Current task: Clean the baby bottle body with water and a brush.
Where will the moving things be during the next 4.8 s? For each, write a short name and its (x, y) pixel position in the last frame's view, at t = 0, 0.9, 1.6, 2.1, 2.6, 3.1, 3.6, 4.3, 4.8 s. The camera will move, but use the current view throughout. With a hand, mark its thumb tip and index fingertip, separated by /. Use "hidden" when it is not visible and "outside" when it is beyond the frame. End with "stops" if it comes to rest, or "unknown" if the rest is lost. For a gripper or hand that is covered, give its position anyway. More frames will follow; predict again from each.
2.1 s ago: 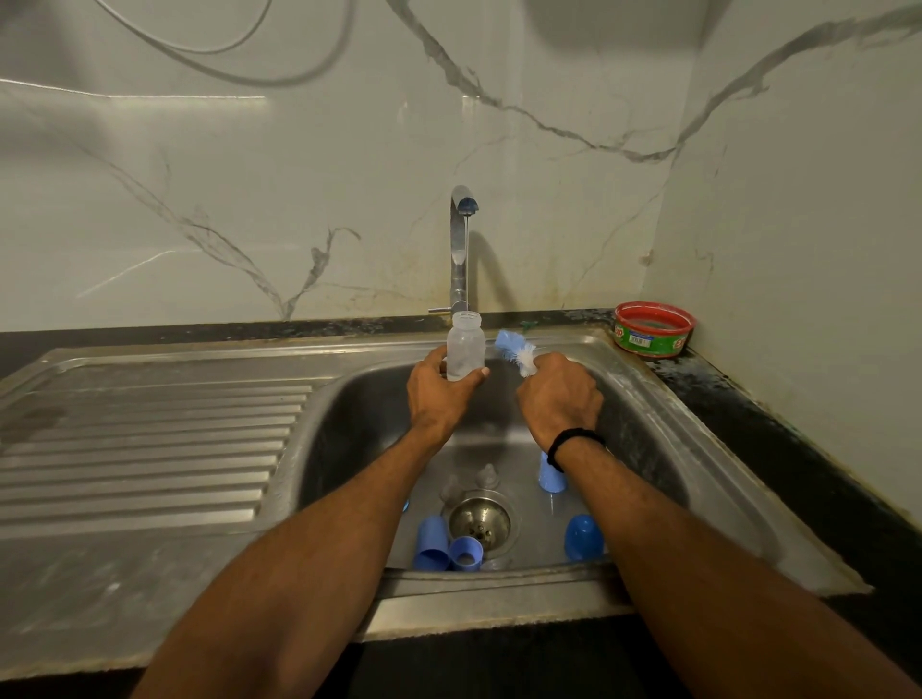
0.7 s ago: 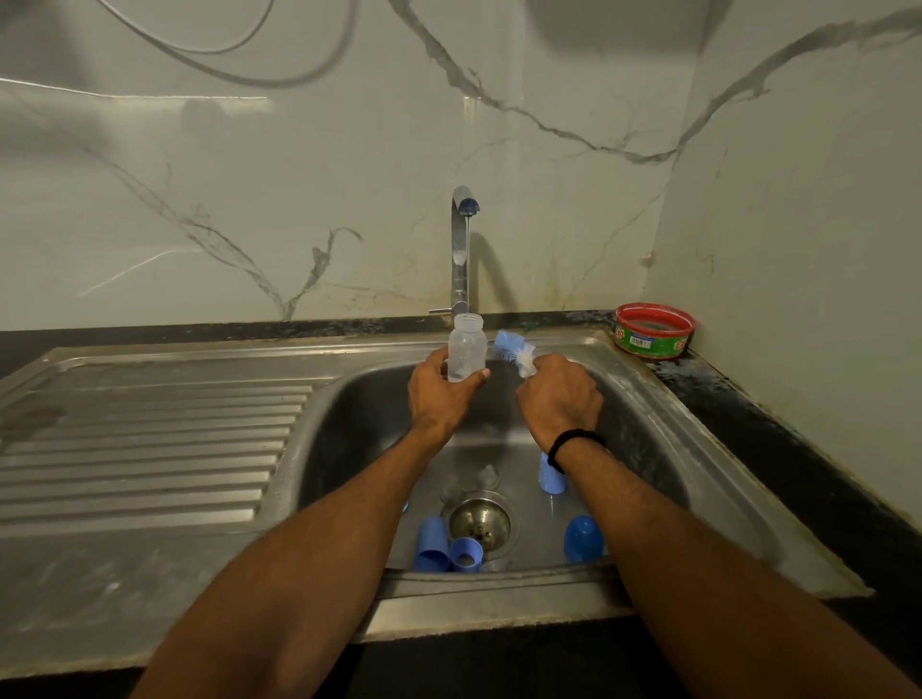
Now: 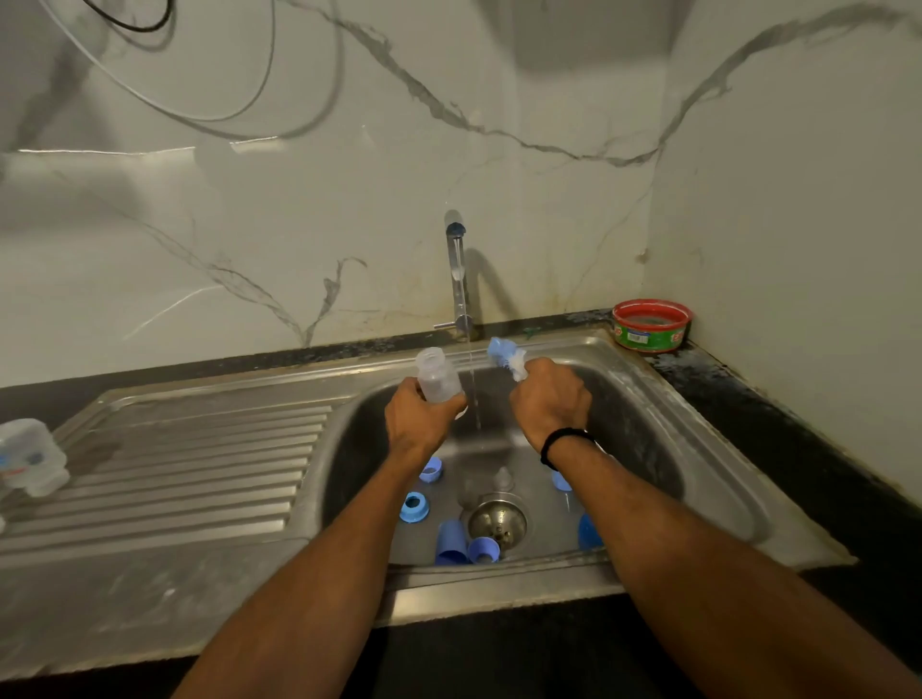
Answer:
clear baby bottle body: (439, 378) (441, 397) (452, 408) (448, 395) stops
left hand: (463, 404)/(430, 389) (461, 422)/(433, 407) (468, 429)/(438, 396) (465, 424)/(439, 391) stops

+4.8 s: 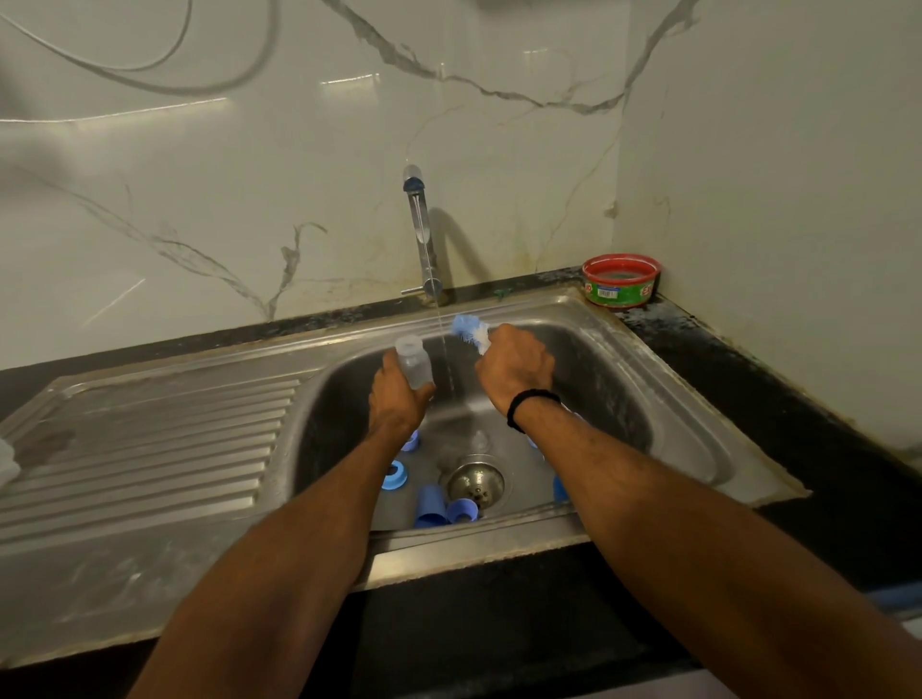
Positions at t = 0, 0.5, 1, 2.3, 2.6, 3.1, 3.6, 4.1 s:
clear baby bottle body: (415, 363) (416, 363) (415, 357) (420, 361) (432, 375) (402, 361) (421, 347) (434, 356)
left hand: (432, 387)/(403, 358) (433, 386)/(400, 357) (436, 384)/(404, 354) (435, 382)/(403, 347) (437, 407)/(414, 356) (401, 354)/(372, 340) (418, 350)/(388, 328) (437, 351)/(413, 321)

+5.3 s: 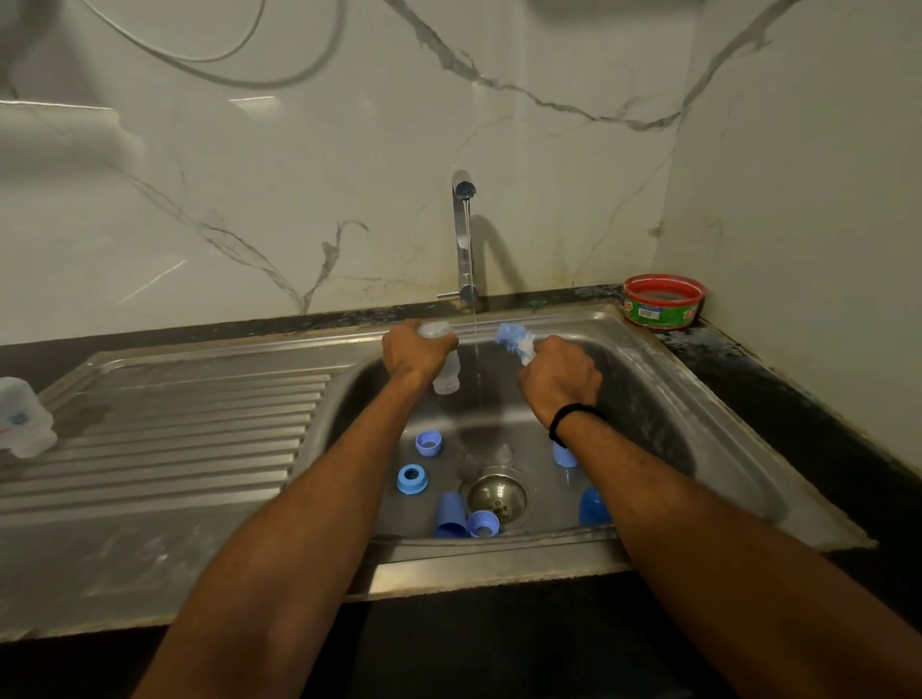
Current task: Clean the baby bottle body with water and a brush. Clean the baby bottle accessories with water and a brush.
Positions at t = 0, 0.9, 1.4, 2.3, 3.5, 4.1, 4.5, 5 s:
clear baby bottle body: (444, 360) (428, 370) (405, 380) (20, 359) (70, 386) stops
blue and white bottle brush: (523, 344) (520, 345) (488, 351) (124, 335) (116, 369) stops
left hand: (453, 336)/(422, 326) (442, 342)/(408, 339) (414, 350)/(378, 345) (47, 329)/(10, 305) (92, 365)/(53, 349) (91, 366)/(60, 352) (87, 368)/(45, 344) (50, 311)/(17, 299)
right hand: (530, 362)/(538, 354) (525, 361)/(536, 356) (493, 355)/(499, 350) (167, 371)/(161, 363) (143, 401)/(149, 382) (141, 404)/(150, 383) (140, 406)/(150, 386) (150, 395)/(152, 381)

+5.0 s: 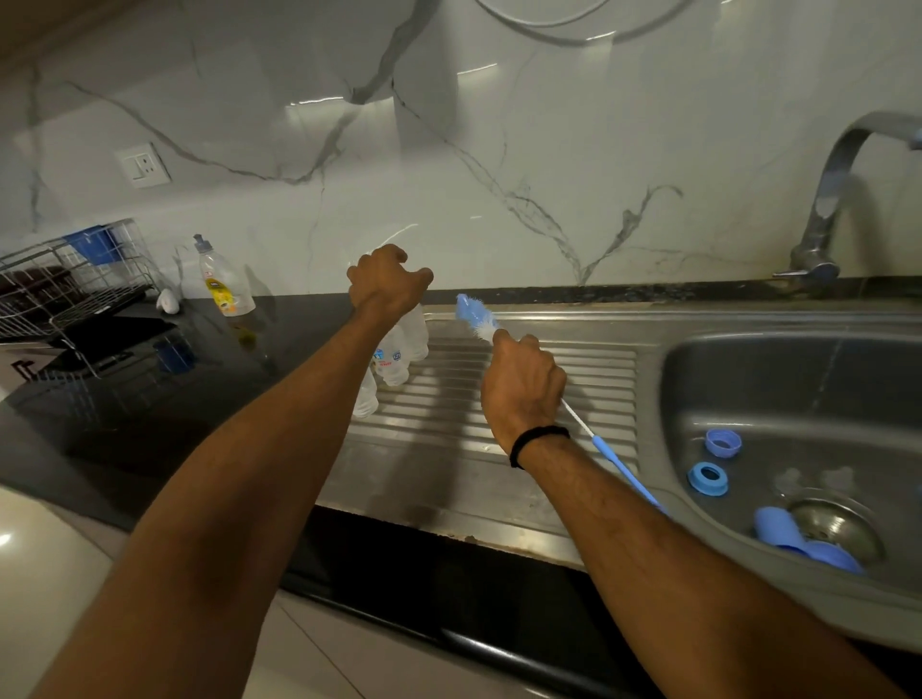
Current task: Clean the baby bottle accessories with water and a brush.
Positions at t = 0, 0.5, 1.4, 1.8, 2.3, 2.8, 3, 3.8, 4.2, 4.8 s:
blue and white bottle brush: (486, 326) (592, 311) outside outside outside outside outside outside outside outside
clear silicone bottle nipple: (788, 480) (788, 480) hidden hidden (796, 380) (855, 349) (848, 350) (804, 346) (816, 341) (836, 346)
left hand: (428, 269)/(402, 258) (533, 281)/(511, 270) (812, 460)/(783, 432) (805, 478)/(784, 458) (799, 384)/(794, 386) (834, 359)/(840, 352) (822, 360)/(838, 354) (801, 345)/(803, 342) (814, 331)/(831, 323) (830, 341)/(836, 330)
right hand: (510, 352)/(506, 339) (623, 336)/(604, 333) outside outside outside outside outside outside outside outside

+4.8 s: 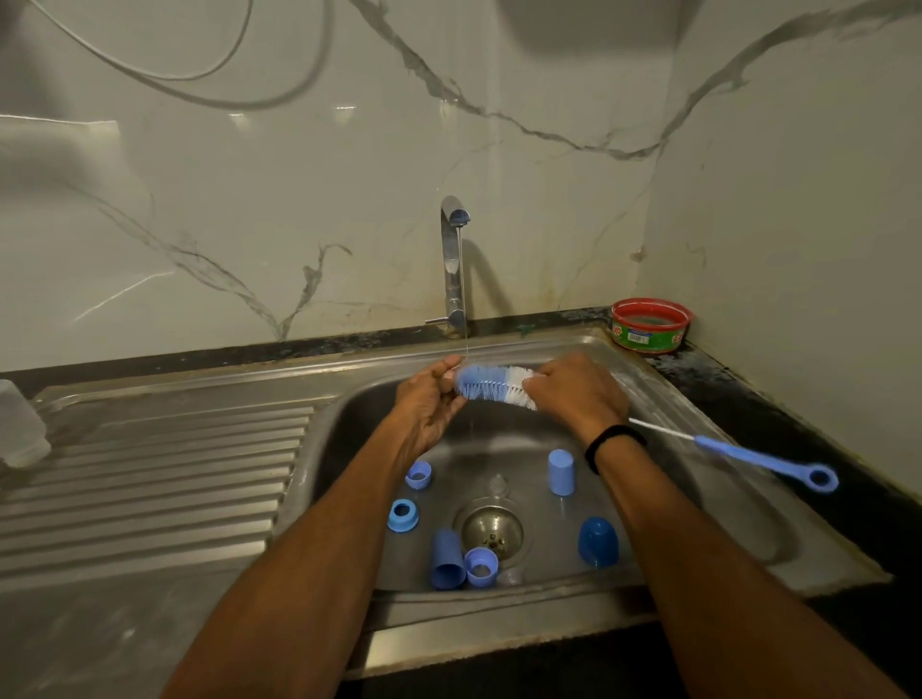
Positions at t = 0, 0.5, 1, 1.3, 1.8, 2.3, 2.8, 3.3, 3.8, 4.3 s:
clear silicone bottle nipple: (454, 379) (456, 373) (455, 372) (456, 378) (456, 366) (462, 362) (447, 364) (451, 368) stops
left hand: (454, 374)/(459, 364) (457, 365)/(460, 361) (458, 359)/(458, 348) (462, 366)/(470, 375) (459, 363)/(466, 361) (464, 362)/(468, 346) (449, 368)/(453, 351) (451, 367)/(455, 353) (456, 376)/(458, 367) (454, 371)/(455, 358)
right hand: (532, 384)/(537, 391) (512, 372)/(544, 380) (517, 380)/(530, 393) (515, 375)/(525, 377) (529, 376)/(542, 392) (537, 370)/(551, 391) (516, 371)/(541, 394) (513, 368)/(540, 395) (499, 363)/(535, 386) (502, 362)/(538, 392)

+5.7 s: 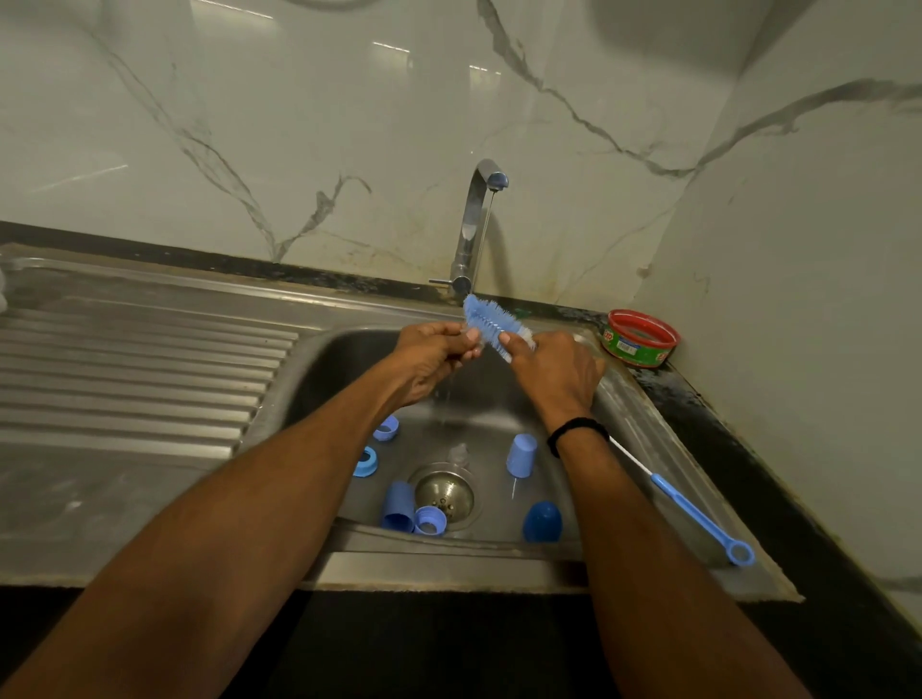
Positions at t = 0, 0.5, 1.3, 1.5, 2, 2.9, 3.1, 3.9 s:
blue and white bottle brush: (513, 336) (503, 340) (514, 341) (508, 341) (499, 342) (509, 340) (508, 339) (490, 332)
clear silicone bottle nipple: (468, 337) (463, 345) (453, 340) (458, 335) (445, 338) hidden hidden (429, 349)
left hand: (472, 342)/(473, 338) (459, 343)/(468, 339) (441, 347)/(451, 343) (456, 336)/(462, 333) (453, 345)/(449, 336) (486, 348)/(479, 336) (487, 347)/(482, 333) (419, 342)/(420, 344)
right hand: (508, 327)/(523, 359) (490, 330)/(509, 353) (505, 335)/(525, 353) (499, 337)/(519, 356) (487, 338)/(507, 358) (496, 337)/(518, 354) (498, 337)/(519, 353) (488, 334)/(496, 357)

